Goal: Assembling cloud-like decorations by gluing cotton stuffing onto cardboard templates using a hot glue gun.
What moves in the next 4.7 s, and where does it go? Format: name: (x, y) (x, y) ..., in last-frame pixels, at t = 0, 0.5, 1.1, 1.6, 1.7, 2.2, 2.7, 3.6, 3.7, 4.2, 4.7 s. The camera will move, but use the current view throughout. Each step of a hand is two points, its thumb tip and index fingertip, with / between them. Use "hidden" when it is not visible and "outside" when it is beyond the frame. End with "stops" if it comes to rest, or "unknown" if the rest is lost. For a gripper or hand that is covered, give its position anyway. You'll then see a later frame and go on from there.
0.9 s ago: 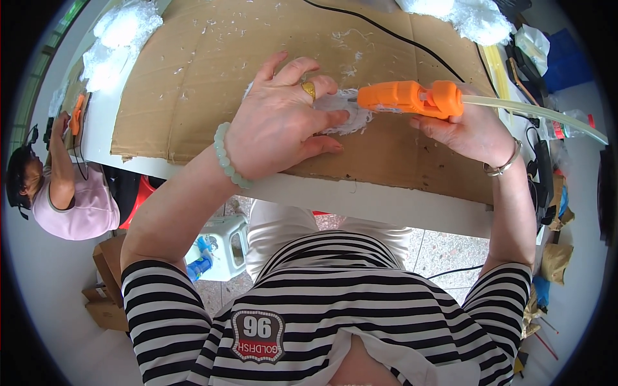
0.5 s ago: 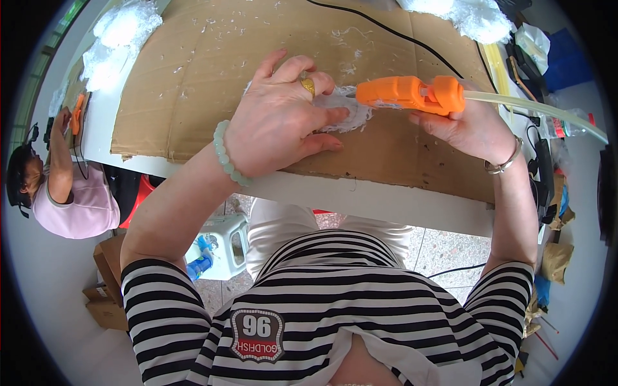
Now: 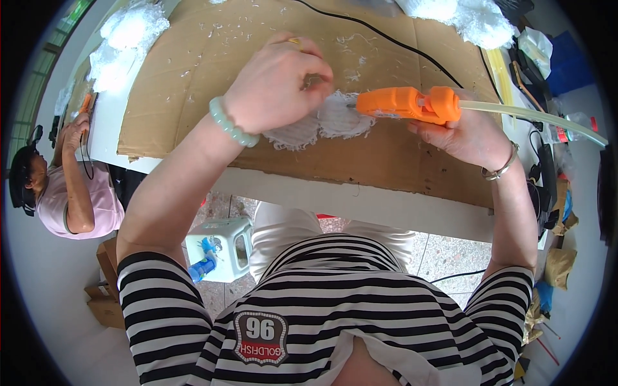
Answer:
orange hot glue gun: (408, 103) (407, 104) (406, 109) (421, 106) (431, 100) (418, 104) (418, 110) (456, 97) (470, 90) (403, 97) (343, 80)
left hand: (324, 81)/(323, 75) (327, 107)/(323, 105) (314, 93)/(343, 90) (310, 110)/(338, 106) (310, 114)/(338, 108) (310, 118)/(334, 111) (302, 112)/(325, 107) (289, 97)/(315, 87) (274, 87)/(290, 73) (211, 131)/(215, 131) (296, 192)/(286, 146)
right hand: (415, 131)/(422, 110) (415, 130)/(421, 111) (412, 131)/(423, 116) (427, 131)/(430, 111) (435, 131)/(434, 106) (424, 130)/(428, 110) (425, 128)/(436, 113) (453, 128)/(451, 106) (463, 124)/(463, 108) (406, 135)/(396, 108) (352, 106)/(356, 86)

